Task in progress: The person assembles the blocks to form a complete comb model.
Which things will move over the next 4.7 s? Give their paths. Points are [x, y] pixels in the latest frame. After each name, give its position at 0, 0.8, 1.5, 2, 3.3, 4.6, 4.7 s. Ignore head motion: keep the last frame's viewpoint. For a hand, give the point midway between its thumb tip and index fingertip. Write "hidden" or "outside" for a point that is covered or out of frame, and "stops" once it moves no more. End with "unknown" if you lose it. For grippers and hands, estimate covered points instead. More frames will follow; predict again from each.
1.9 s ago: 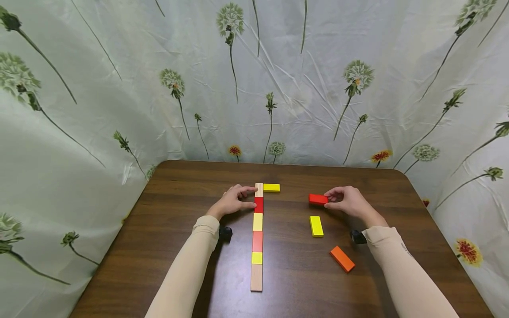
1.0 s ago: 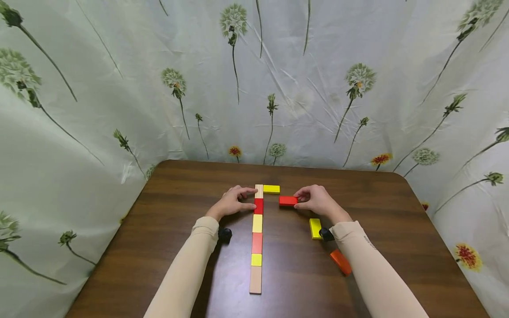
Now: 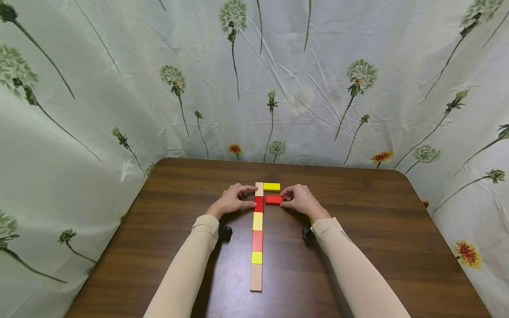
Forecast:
right hand: [278, 202] [276, 201] [276, 201] [276, 201] [308, 208] [312, 217] [311, 217]

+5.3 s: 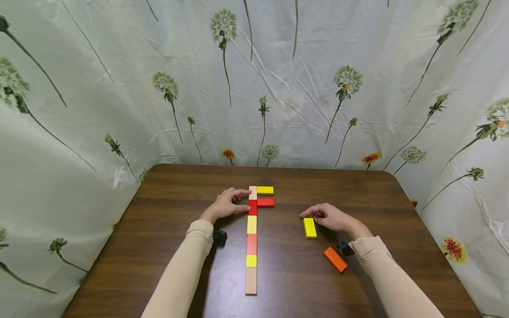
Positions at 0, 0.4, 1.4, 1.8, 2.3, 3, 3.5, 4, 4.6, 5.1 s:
yellow wooden block: [309, 228] [307, 228] [290, 216] [277, 214] [268, 216] stops
right hand: [306, 220] [306, 223] [296, 218] [282, 217] [273, 218] [271, 219] [271, 220] [272, 218] [286, 218] [298, 219]

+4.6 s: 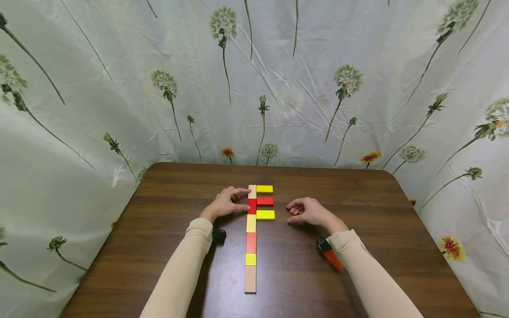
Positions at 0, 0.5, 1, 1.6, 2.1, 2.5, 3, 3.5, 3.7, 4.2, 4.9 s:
orange wooden block: [332, 260] [332, 260] [332, 260] [332, 260] [332, 260] [335, 258] [329, 251] [323, 247] [319, 241] [312, 241] [309, 242]
right hand: [285, 216] [297, 218] [306, 225] [314, 237] [319, 242] [319, 243] [319, 241] [316, 236] [316, 232] [316, 236] [316, 247]

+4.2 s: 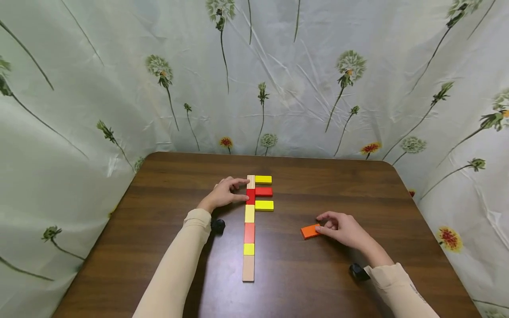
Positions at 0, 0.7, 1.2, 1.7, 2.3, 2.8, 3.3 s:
orange wooden block: [311, 231] [308, 233] [301, 230] [286, 224] [269, 219] [265, 219] [265, 219]
right hand: [315, 226] [314, 237] [309, 234] [293, 228] [276, 223] [272, 223] [270, 223]

